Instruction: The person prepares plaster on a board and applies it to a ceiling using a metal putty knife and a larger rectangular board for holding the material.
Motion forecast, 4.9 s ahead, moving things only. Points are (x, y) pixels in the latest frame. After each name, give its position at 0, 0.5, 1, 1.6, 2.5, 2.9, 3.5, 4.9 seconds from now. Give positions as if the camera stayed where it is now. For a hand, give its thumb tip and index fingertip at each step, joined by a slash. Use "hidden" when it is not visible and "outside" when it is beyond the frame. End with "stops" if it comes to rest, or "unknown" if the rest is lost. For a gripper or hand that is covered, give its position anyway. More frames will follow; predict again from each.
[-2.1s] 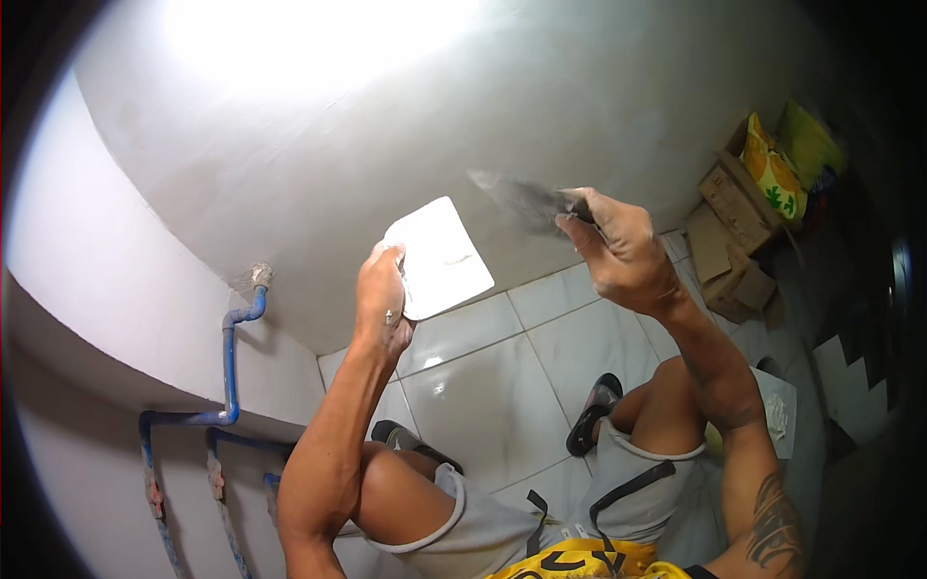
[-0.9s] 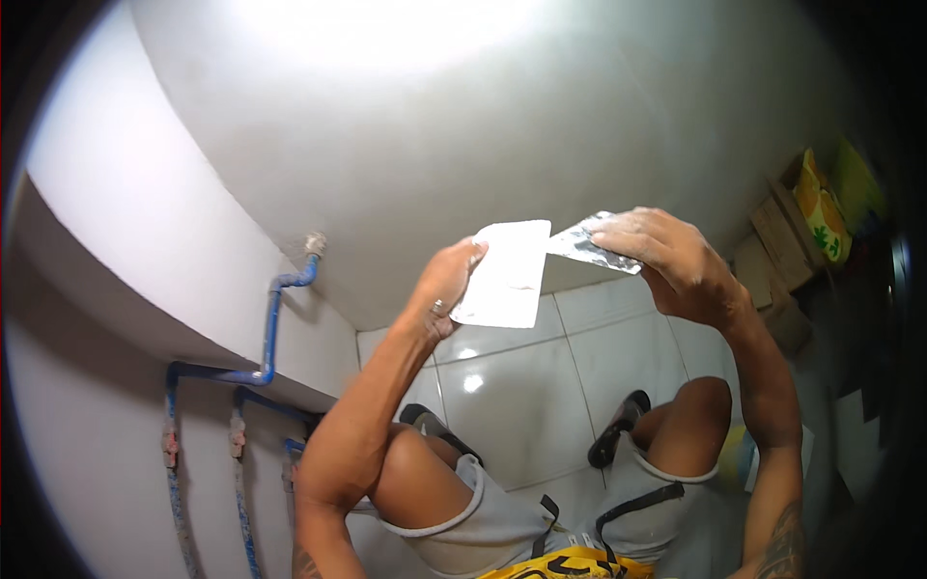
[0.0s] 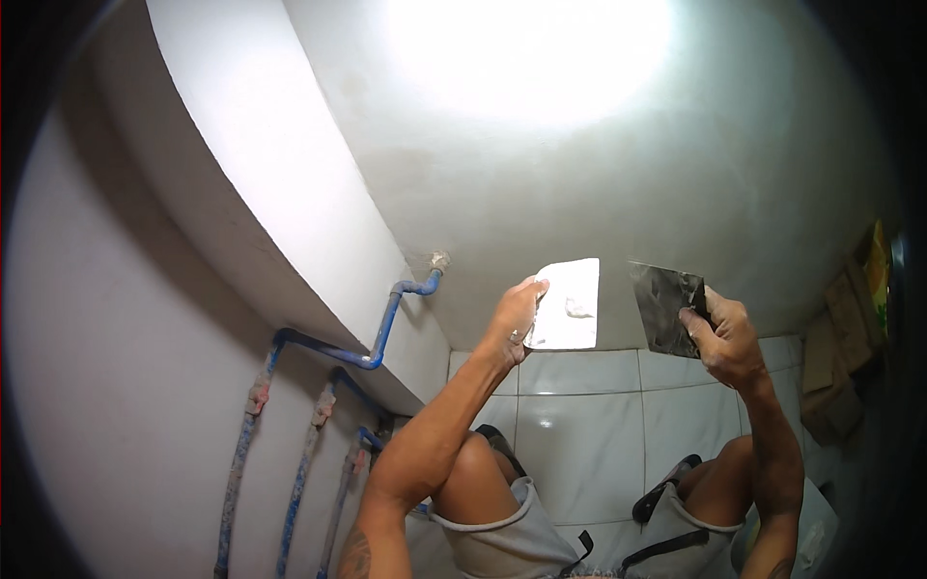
white plaster-covered rectangular board: (565, 305) (565, 304) (566, 302) (595, 269) (596, 315) (561, 329) (545, 287) (519, 294)
metal putty knife with black grip: (669, 310) (663, 320) (664, 331) (635, 332) (631, 314) (591, 319) outside outside
left hand: (545, 281)/(558, 281) (545, 281)/(559, 281) (543, 279)/(554, 275) (574, 269)/(566, 238) (568, 343)/(599, 326) (517, 361)/(567, 342) (533, 309)/(517, 266) (490, 301)/(477, 268)
right hand: (687, 313)/(680, 310) (683, 320)/(676, 316) (682, 318)/(669, 321) (656, 326)/(645, 319) (648, 307)/(626, 291) (608, 311)/(582, 298) outside outside

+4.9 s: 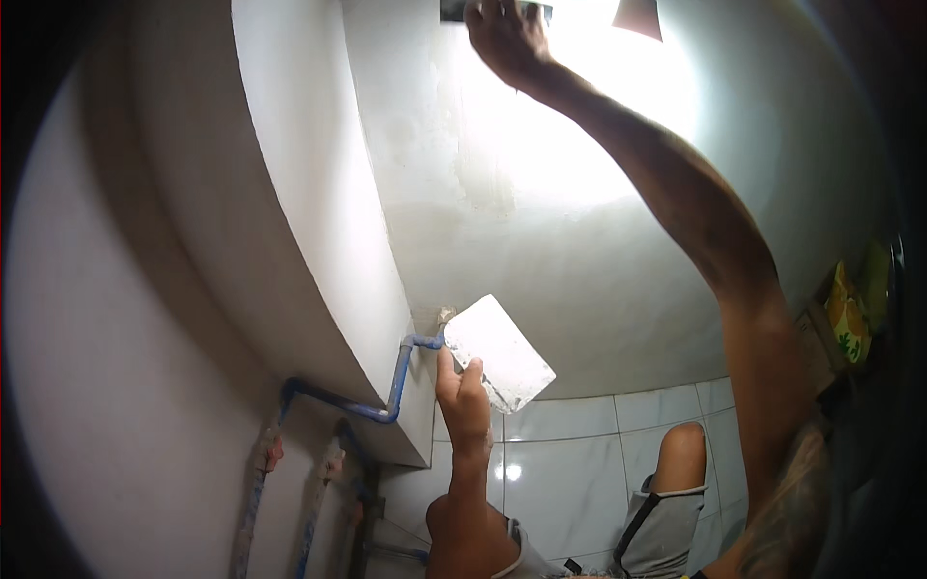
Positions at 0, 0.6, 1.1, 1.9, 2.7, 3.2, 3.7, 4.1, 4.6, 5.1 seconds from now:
white plaster-covered rectangular board: (498, 355) (461, 356) (451, 357) (445, 357) (435, 364) (449, 358) (446, 360) stops
metal putty knife with black grip: (490, 12) (502, 209) (499, 268) (473, 148) (501, 316) (506, 279) (511, 237) (519, 304) (461, 69) (465, 129)
left hand: (476, 360)/(464, 332) (433, 368)/(418, 342) (423, 371)/(410, 346) (414, 371)/(401, 348) (406, 377)/(392, 354) (416, 373)/(403, 351) (412, 372)/(404, 351) (412, 372)/(401, 351) stops
right hand: (485, 26)/(477, 6) (494, 232)/(487, 205) (494, 285)/(485, 258) (472, 169)/(464, 144) (498, 334)/(488, 310) (480, 59)/(467, 28) (512, 259)/(503, 231) (519, 323)/(511, 299) (473, 84)/(461, 53) (473, 153)/(461, 122)

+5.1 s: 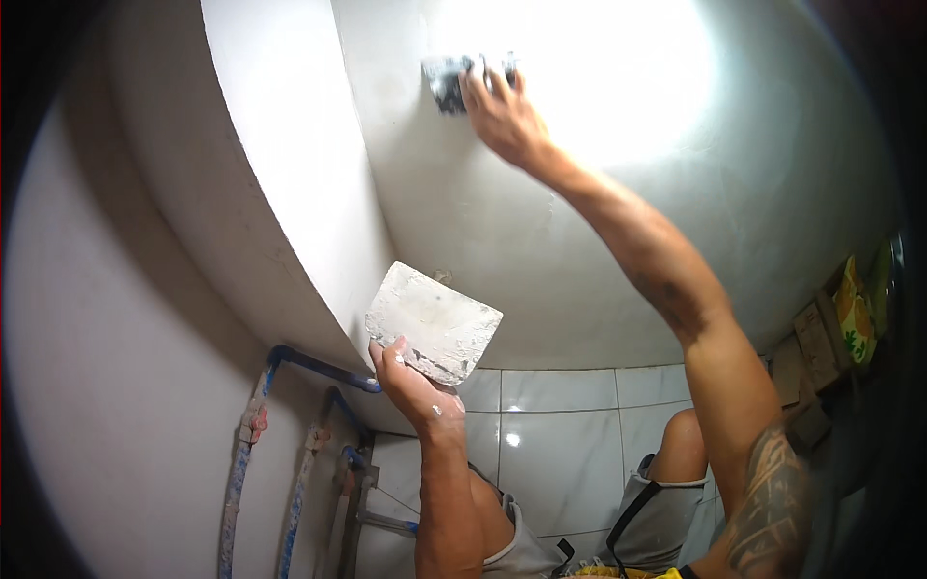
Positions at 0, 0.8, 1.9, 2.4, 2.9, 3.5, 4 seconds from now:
white plaster-covered rectangular board: (433, 323) (444, 321) (530, 305) (567, 289) (575, 266) (533, 285) (520, 284)
metal putty knife with black grip: (469, 81) (522, 247) (638, 303) (613, 328) (630, 253) outside (450, 3)
left hand: (398, 339)/(387, 316) (409, 328)/(409, 311) (507, 295)/(520, 279) (546, 325)/(530, 302) (546, 317)/(568, 291) (495, 296)/(512, 300) (478, 300)/(498, 304)
right hand: (477, 106)/(465, 74) (552, 275)/(532, 265) (658, 334)/(631, 306) (640, 326)/(620, 313) (665, 239)/(643, 239) outside (452, 28)/(436, 1)

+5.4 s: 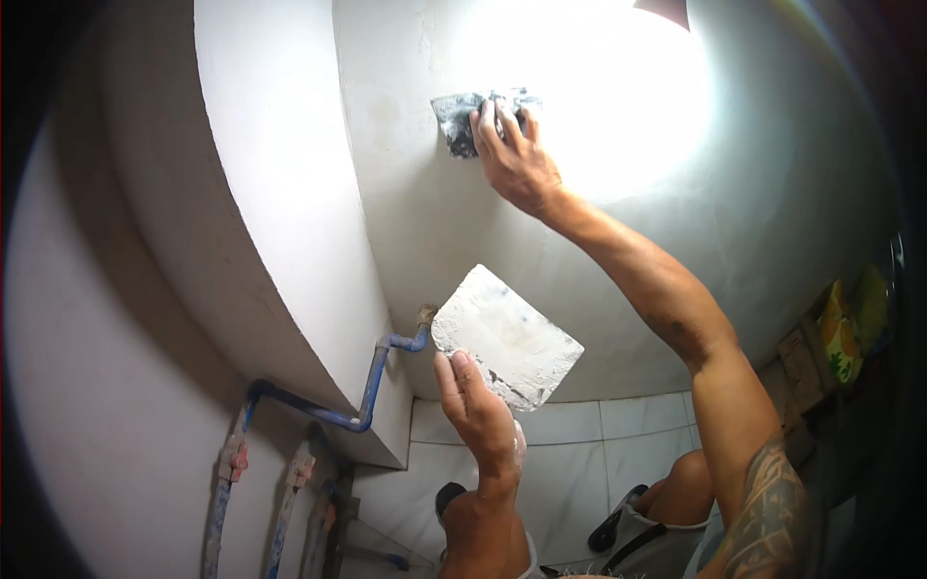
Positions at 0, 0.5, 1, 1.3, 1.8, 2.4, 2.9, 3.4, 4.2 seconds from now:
white plaster-covered rectangular board: (505, 337) (493, 340) (576, 353) (662, 351) (711, 418) (759, 471) (730, 508) (735, 510) (766, 542)
metal putty knife with black grip: (484, 122) (521, 236) (659, 286) (710, 404) (815, 532) outside (775, 575) (778, 574) (808, 555)
left hand: (452, 353)/(473, 344) (441, 358)/(447, 340) (538, 342)/(546, 336) (648, 348)/(664, 350) (716, 398)/(717, 410) (773, 446)/(766, 447) (748, 482)/(734, 473) (755, 485)/(738, 478) (775, 513)/(770, 520)
right hand: (491, 148)/(480, 113) (527, 257)/(516, 225) (683, 321)/(672, 293) (718, 419)/(708, 412) (819, 540)/(816, 536) outside (784, 572)/(782, 572) (783, 574)/(781, 574) (798, 568)/(800, 566)

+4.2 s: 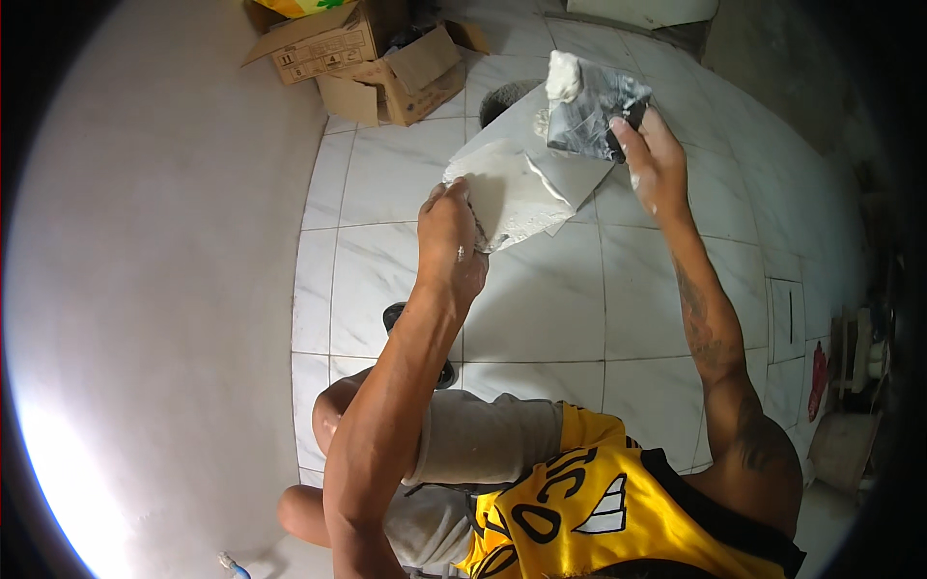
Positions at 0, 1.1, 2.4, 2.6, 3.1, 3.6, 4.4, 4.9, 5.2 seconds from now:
white plaster-covered rectangular board: (507, 195) (420, 217) (247, 238) (238, 275) (263, 424) (281, 559) (217, 533) (215, 545) (217, 553)
metal putty knife with black grip: (597, 109) (565, 146) (389, 248) (323, 267) (303, 351) hidden hidden hidden hidden
left hand: (455, 179)/(472, 178) (369, 204)/(386, 197) (239, 280)/(201, 254) (240, 334)/(196, 320) (293, 457)/(287, 454) (297, 575)/(257, 577) (247, 544)/(190, 543) (248, 562)/(198, 553) (245, 570)/(201, 561)
right hand: (611, 132)/(609, 124) (594, 161)/(568, 143) (427, 233)/(409, 225) (347, 240)/(320, 233) (310, 329)/(265, 334) unknown

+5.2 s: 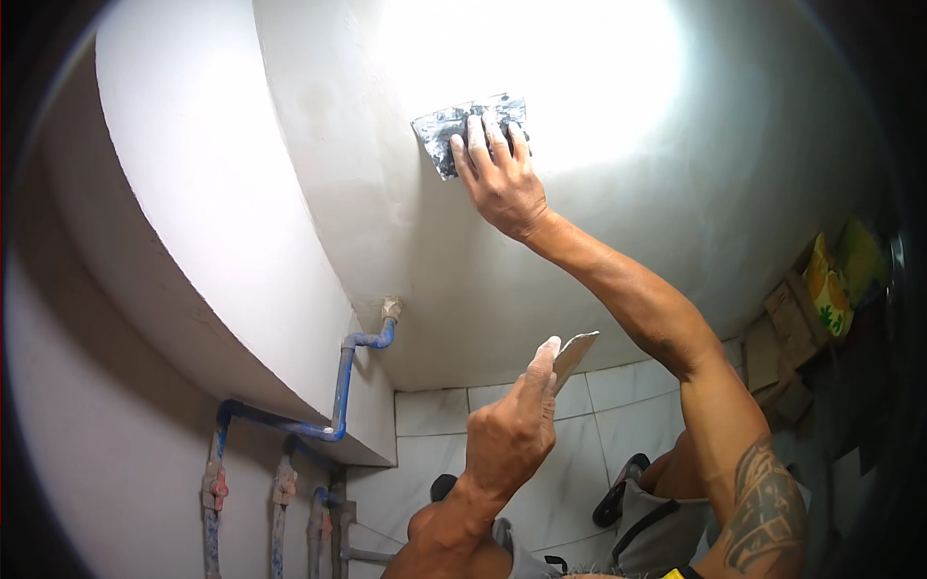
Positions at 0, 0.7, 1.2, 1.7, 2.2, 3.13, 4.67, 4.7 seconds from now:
white plaster-covered rectangular board: (572, 359) (553, 353) (555, 350) (526, 357) (500, 366) (473, 361) (445, 369) (431, 373)
metal putty knife with black grip: (469, 135) (414, 42) outside (436, 119) (449, 228) outside (448, 199) (412, 162)
left hand: (547, 378)/(550, 343) (537, 363)/(534, 335) (535, 361)/(534, 328) (511, 367)/(505, 339) (484, 372)/(479, 344) (452, 357)/(445, 334) (417, 368)/(409, 351) (412, 369)/(403, 352)
right hand: (474, 167)/(460, 137) (442, 66)/(421, 31) outside (436, 149)/(422, 116) (450, 255)/(440, 229) outside (462, 226)/(438, 192) (439, 187)/(413, 147)

